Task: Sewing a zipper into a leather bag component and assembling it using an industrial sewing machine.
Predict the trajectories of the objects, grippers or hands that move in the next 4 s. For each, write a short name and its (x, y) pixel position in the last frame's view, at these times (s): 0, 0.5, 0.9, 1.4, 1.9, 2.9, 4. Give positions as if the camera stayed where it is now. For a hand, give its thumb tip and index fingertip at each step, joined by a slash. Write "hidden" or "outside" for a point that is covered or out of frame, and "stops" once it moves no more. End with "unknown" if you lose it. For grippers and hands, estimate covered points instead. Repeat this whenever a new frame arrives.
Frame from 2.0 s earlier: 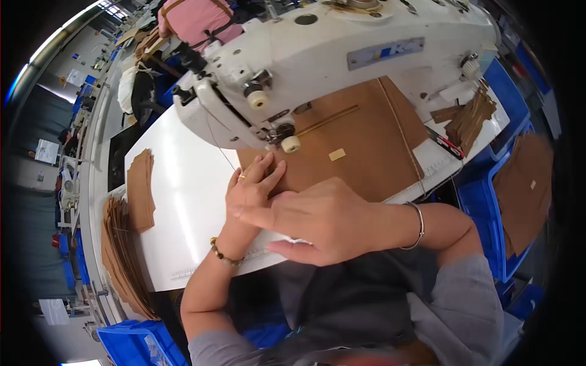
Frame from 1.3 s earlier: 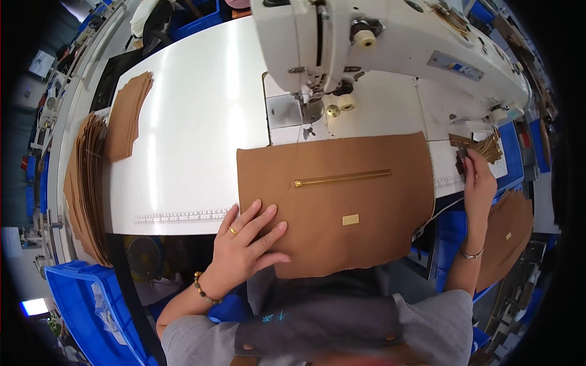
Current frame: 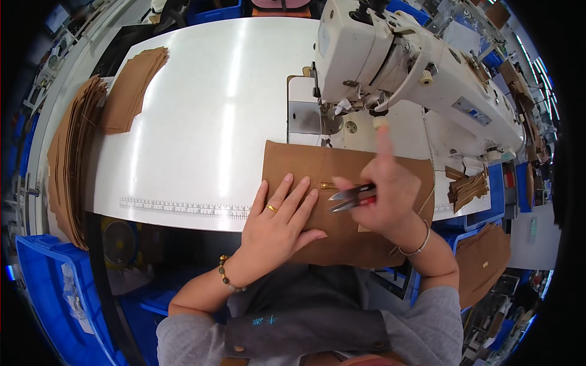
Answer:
large brown bag panel with zipper: (346, 212) (347, 219) (347, 207) (343, 213) (325, 228) (478, 256) hidden
red-handled thread snips: (355, 196) (362, 197) (349, 176) (331, 156) (437, 185) (449, 207) (449, 207)
left hand: (319, 235)/(312, 192) (331, 232)/(328, 196) (311, 242)/(317, 208) (306, 249)/(310, 220) (264, 242)/(263, 229) (235, 232)/(234, 221) (159, 210)/(162, 203)
right hand: (337, 179)/(368, 122) (341, 188)/(354, 139) (354, 183)/(354, 169) (343, 160)/(342, 150) (434, 190)/(439, 178) (497, 271)/(500, 275) (457, 180)/(456, 179)

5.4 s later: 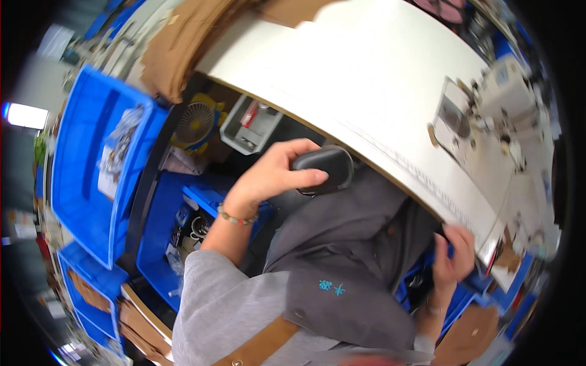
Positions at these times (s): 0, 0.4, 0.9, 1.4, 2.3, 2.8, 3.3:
black earbud case: (323, 169) (374, 217) (372, 213) (384, 229) (393, 213) stops
left hand: (325, 176)/(325, 162) (374, 186)/(399, 198) (378, 172)/(404, 200) (372, 169)/(407, 216) (371, 171)/(410, 191) (369, 167)/(410, 193) (365, 162)/(409, 196)
right hand: (436, 235)/(445, 228) (376, 222)/(384, 187) (385, 236)/(391, 206) (406, 226)/(417, 191) (399, 220)/(408, 211) (408, 220)/(412, 214) (408, 220)/(412, 212)

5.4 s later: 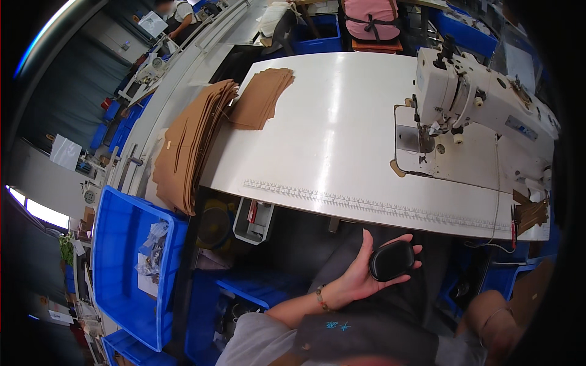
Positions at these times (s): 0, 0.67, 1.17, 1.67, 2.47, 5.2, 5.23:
black earbud case: (392, 261) (394, 261) (394, 261) (393, 264) (384, 280) (388, 256) (386, 256)
left hand: (365, 228)/(413, 235) (363, 227)/(411, 235) (365, 226)/(412, 234) (369, 227)/(414, 240) (377, 247)/(399, 270) (367, 225)/(408, 237) (367, 225)/(408, 237)

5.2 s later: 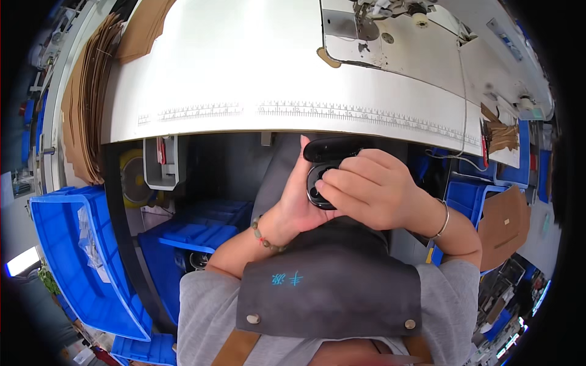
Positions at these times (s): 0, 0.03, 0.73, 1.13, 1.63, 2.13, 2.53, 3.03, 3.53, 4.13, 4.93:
black earbud case: (328, 176) (326, 176) (333, 175) (329, 167) (330, 165) (276, 169) (153, 167) (169, 154) hidden hidden hidden
left hand: (293, 139)/(351, 148) (294, 138)/(350, 148) (292, 128)/(356, 143) (284, 129)/(351, 132) (276, 128)/(346, 123) (261, 171)/(296, 128) (148, 163)/(142, 161) (155, 151)/(139, 151) (138, 132)/(130, 114) (277, 83)/(281, 54) (342, 44)/(339, 22)
right hand: (340, 200)/(333, 187) (337, 201)/(330, 188) (345, 202)/(332, 189) (321, 201)/(329, 181) (333, 204)/(345, 201) (377, 194)/(386, 183) (410, 186)/(412, 178) (418, 172)/(429, 165) (399, 141)/(411, 112) (398, 141)/(407, 112) (405, 146)/(410, 120)

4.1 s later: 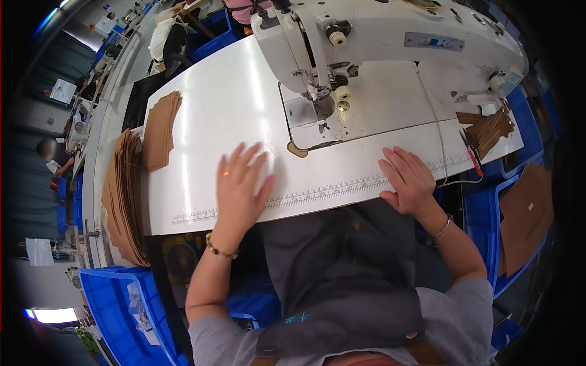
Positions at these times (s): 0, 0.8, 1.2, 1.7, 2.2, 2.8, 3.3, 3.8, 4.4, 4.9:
small brown rectangular pocket piece: (161, 131) (161, 131) (161, 131) (161, 131) (162, 129) (267, 175) (317, 172) (341, 167) stops
left hand: (267, 176)/(262, 153) (311, 123)/(303, 102) (307, 131)/(312, 107) (247, 103)/(243, 93) (158, 147)/(157, 150) (251, 205)/(257, 184) (293, 187)/(281, 176) (309, 160)/(303, 153) (315, 155)/(317, 123) (319, 153)/(319, 123)
right hand: (378, 192)/(383, 161) (384, 195)/(388, 166) (387, 194)/(389, 167) (392, 190)/(393, 164) unknown

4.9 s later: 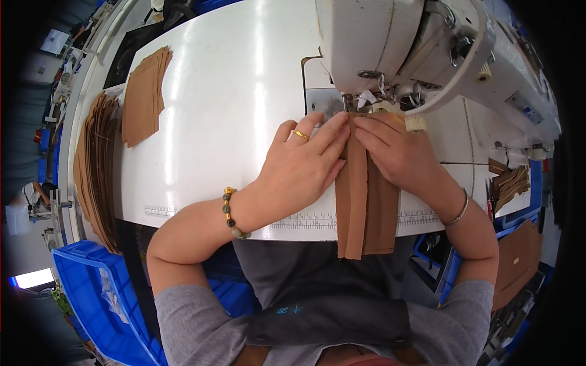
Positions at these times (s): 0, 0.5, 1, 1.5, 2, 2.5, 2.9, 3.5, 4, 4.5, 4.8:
small brown rectangular pocket piece: (367, 189) (370, 181) (367, 167) (380, 174) (373, 175) (376, 174) (376, 175) (376, 176) (375, 177) (368, 176) (368, 175)
brown zipper with gold teeth: hidden hidden hidden hidden hidden (499, 173) (503, 187) (505, 188) (452, 216) (359, 172) (357, 174)
left hand: (336, 162)/(345, 126) (333, 148)/(345, 115) (324, 250)/(340, 239) (347, 171)/(356, 137) (332, 177)/(335, 122) (336, 177)/(337, 120) (336, 178)/(339, 121) (337, 176)/(341, 121) (346, 176)/(345, 122) (342, 181)/(334, 131) (341, 180)/(346, 130)
right hand: (371, 146)/(361, 130) (372, 138)/(358, 117) (362, 239)/(352, 219) (356, 242)/(351, 234) (489, 194)/(491, 185) (510, 181)/(512, 169) (515, 191)/(517, 185) (517, 191)/(517, 181) (469, 199)/(465, 184) (364, 174)/(360, 161) (361, 168)/(357, 156)

